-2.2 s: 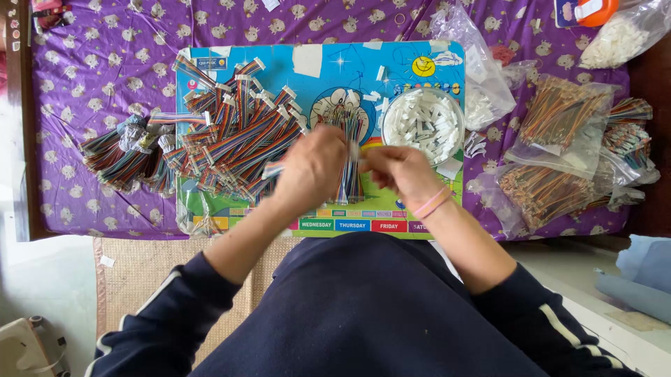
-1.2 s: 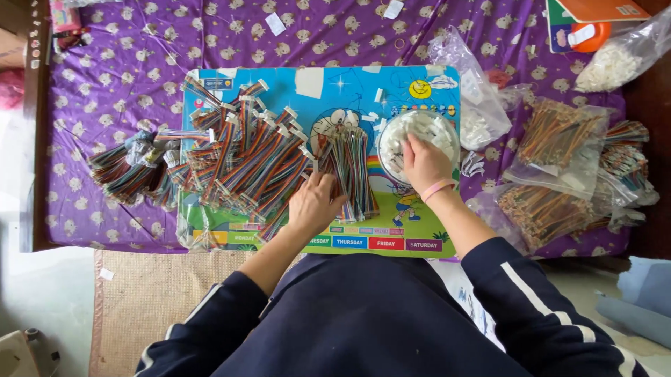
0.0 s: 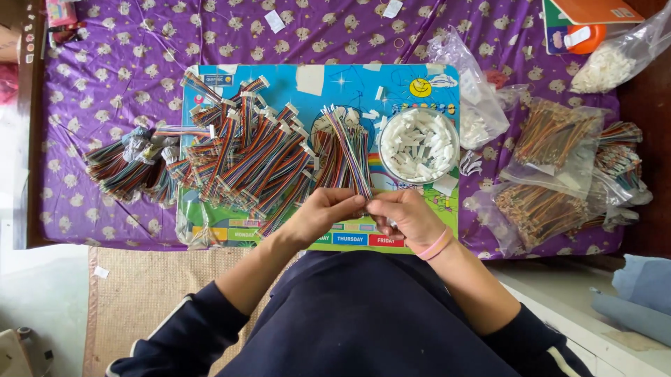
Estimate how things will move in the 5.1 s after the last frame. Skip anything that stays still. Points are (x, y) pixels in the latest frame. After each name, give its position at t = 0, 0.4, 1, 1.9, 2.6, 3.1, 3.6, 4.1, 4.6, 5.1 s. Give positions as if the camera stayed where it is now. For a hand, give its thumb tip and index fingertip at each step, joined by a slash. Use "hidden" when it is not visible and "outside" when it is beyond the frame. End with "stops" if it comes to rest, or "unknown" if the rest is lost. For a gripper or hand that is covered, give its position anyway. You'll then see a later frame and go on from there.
rainbow ribbon cable: (349, 155) (347, 137) (352, 152) (347, 198) (340, 215) (337, 210) (336, 205) (332, 198) (319, 197) (320, 197)
handful of white plastic connectors: (390, 222) hidden hidden (409, 185) (400, 194) (391, 195) (394, 206) (401, 205) (411, 198) (416, 195)
left hand: (366, 201)/(363, 218) (374, 177)/(371, 198) (347, 96)/(357, 100) (380, 168)/(386, 173) (376, 196)/(379, 200) (373, 188)/(375, 194) (371, 184)/(375, 188) (370, 186)/(375, 191) (363, 200)/(364, 202) (364, 204)/(364, 203)
right hand: (366, 206)/(370, 214) (365, 205)/(377, 219) (378, 201)/(374, 209) (399, 142)/(382, 149) (389, 152)/(376, 164) (380, 170)/(367, 164) (375, 177)/(364, 171) (377, 184)/(372, 178) (380, 192)/(372, 181) (383, 195)/(376, 179)

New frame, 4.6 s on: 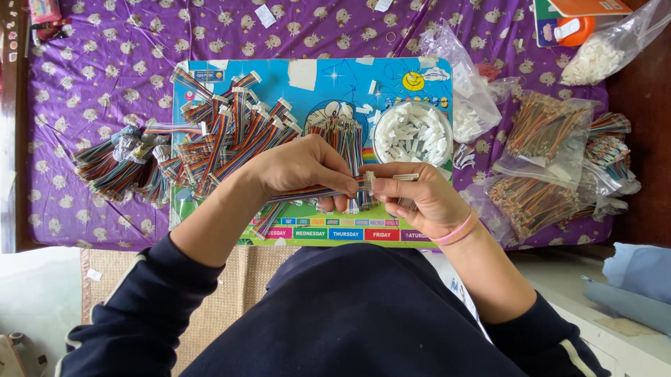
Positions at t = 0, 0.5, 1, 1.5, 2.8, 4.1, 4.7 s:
rainbow ribbon cable: (312, 192) (314, 191) (316, 191) (315, 197) (317, 195) (316, 178) (254, 156)
left hand: (357, 194)/(358, 195) (358, 197)/(358, 197) (358, 196)/(358, 198) (357, 199)/(356, 202) (364, 193)/(361, 207) (360, 174)/(350, 192) (318, 167)/(303, 166)
right hand: (374, 185)/(365, 175) (377, 189)/(370, 173) (377, 184)/(370, 170) (371, 189)/(368, 182) (369, 194)/(370, 187) (371, 179)/(374, 173) (391, 158)/(383, 172)

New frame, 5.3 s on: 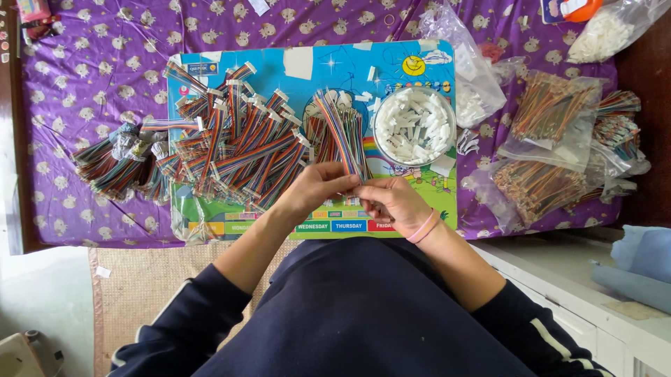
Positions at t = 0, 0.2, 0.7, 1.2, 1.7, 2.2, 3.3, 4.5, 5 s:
rainbow ribbon cable: (340, 139) (336, 129) (330, 149) (348, 214) (343, 207) (329, 212) (316, 212) (316, 207) (312, 199)
left hand: (358, 177)/(357, 183) (362, 175)/(349, 191) (310, 96)/(321, 94) (381, 180)/(382, 187) (376, 173)/(381, 176) (370, 193)/(373, 195) (360, 209)/(362, 209) (367, 195)/(367, 208) (364, 188)/(368, 204)
right hand: (356, 189)/(356, 196) (359, 190)/(360, 199) (355, 205)/(362, 217) (386, 155)/(380, 174) (385, 152)/(371, 158) (376, 185)/(368, 172) (383, 196)/(374, 185) (372, 190)/(373, 182) (371, 194)/(374, 185)

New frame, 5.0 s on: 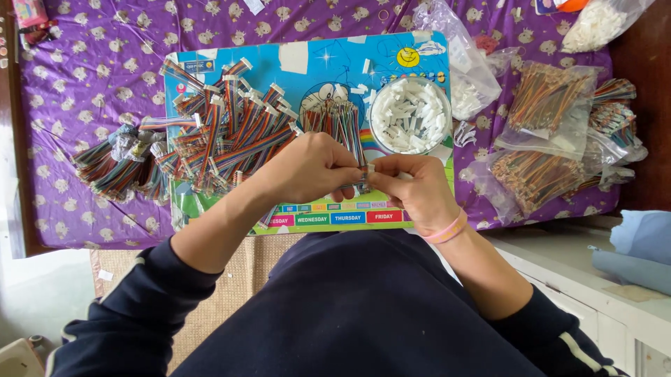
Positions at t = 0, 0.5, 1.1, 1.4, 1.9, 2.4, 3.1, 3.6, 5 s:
rainbow ribbon cable: (307, 179) (314, 170) (308, 166) (297, 159) (274, 157) stops
rainbow ribbon cable: hidden hidden hidden hidden (328, 148) (339, 115) (351, 183) (334, 200) (324, 200)
left hand: (359, 172)/(364, 188) (364, 171)/(366, 184) (352, 164)/(345, 174) (335, 158)/(334, 157) (332, 169)/(323, 170) (372, 151)/(372, 166) (388, 156)/(383, 171) (379, 159)/(379, 170) (362, 187)/(366, 191)
right hand: (368, 179)/(370, 171) (374, 171)/(376, 163) (366, 165)/(365, 159) (359, 154)/(358, 155) (363, 167)/(365, 180) (361, 168)/(362, 177) (380, 126)/(375, 142) (372, 135)/(368, 144) (371, 170)/(358, 156)

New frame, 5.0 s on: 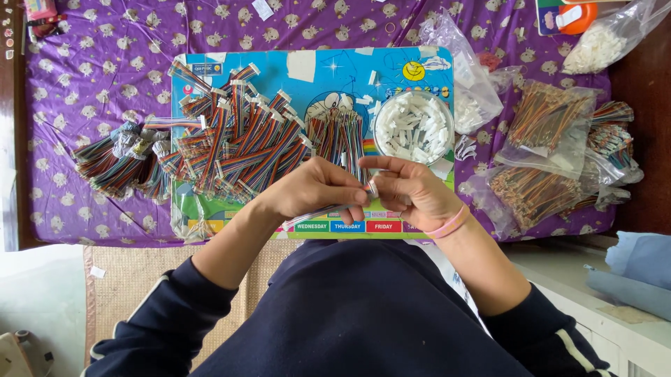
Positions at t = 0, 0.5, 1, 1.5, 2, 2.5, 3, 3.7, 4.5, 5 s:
rainbow ribbon cable: (327, 209) (320, 200) (316, 196) (316, 194) (316, 192) (315, 191) (314, 195) (312, 199) (313, 193) (314, 190)
right hand: (374, 180)/(361, 166) (372, 193)/(363, 180) (377, 183)/(369, 168) (377, 174)/(368, 164) (381, 178)/(372, 167) (379, 175)/(369, 164) (378, 178)/(370, 166) (370, 189)/(367, 180) stops

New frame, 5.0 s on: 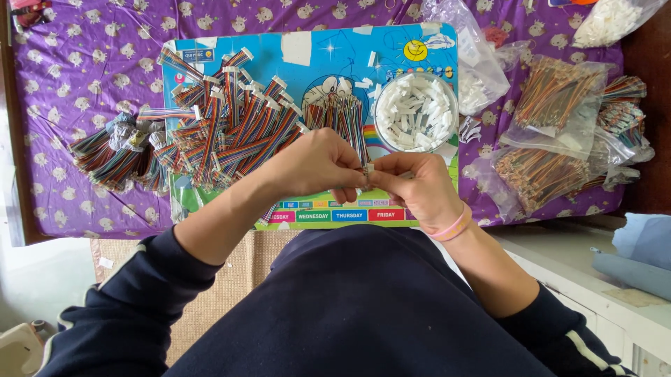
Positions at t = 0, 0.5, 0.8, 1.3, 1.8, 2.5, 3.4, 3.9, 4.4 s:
left hand: (364, 181)/(365, 190) (364, 182)/(363, 195) (363, 179)/(365, 191) (361, 177)/(366, 193) (357, 178)/(360, 191) (361, 168)/(354, 178) (360, 179)/(345, 185) (358, 176)/(346, 186) (357, 178)/(339, 187)

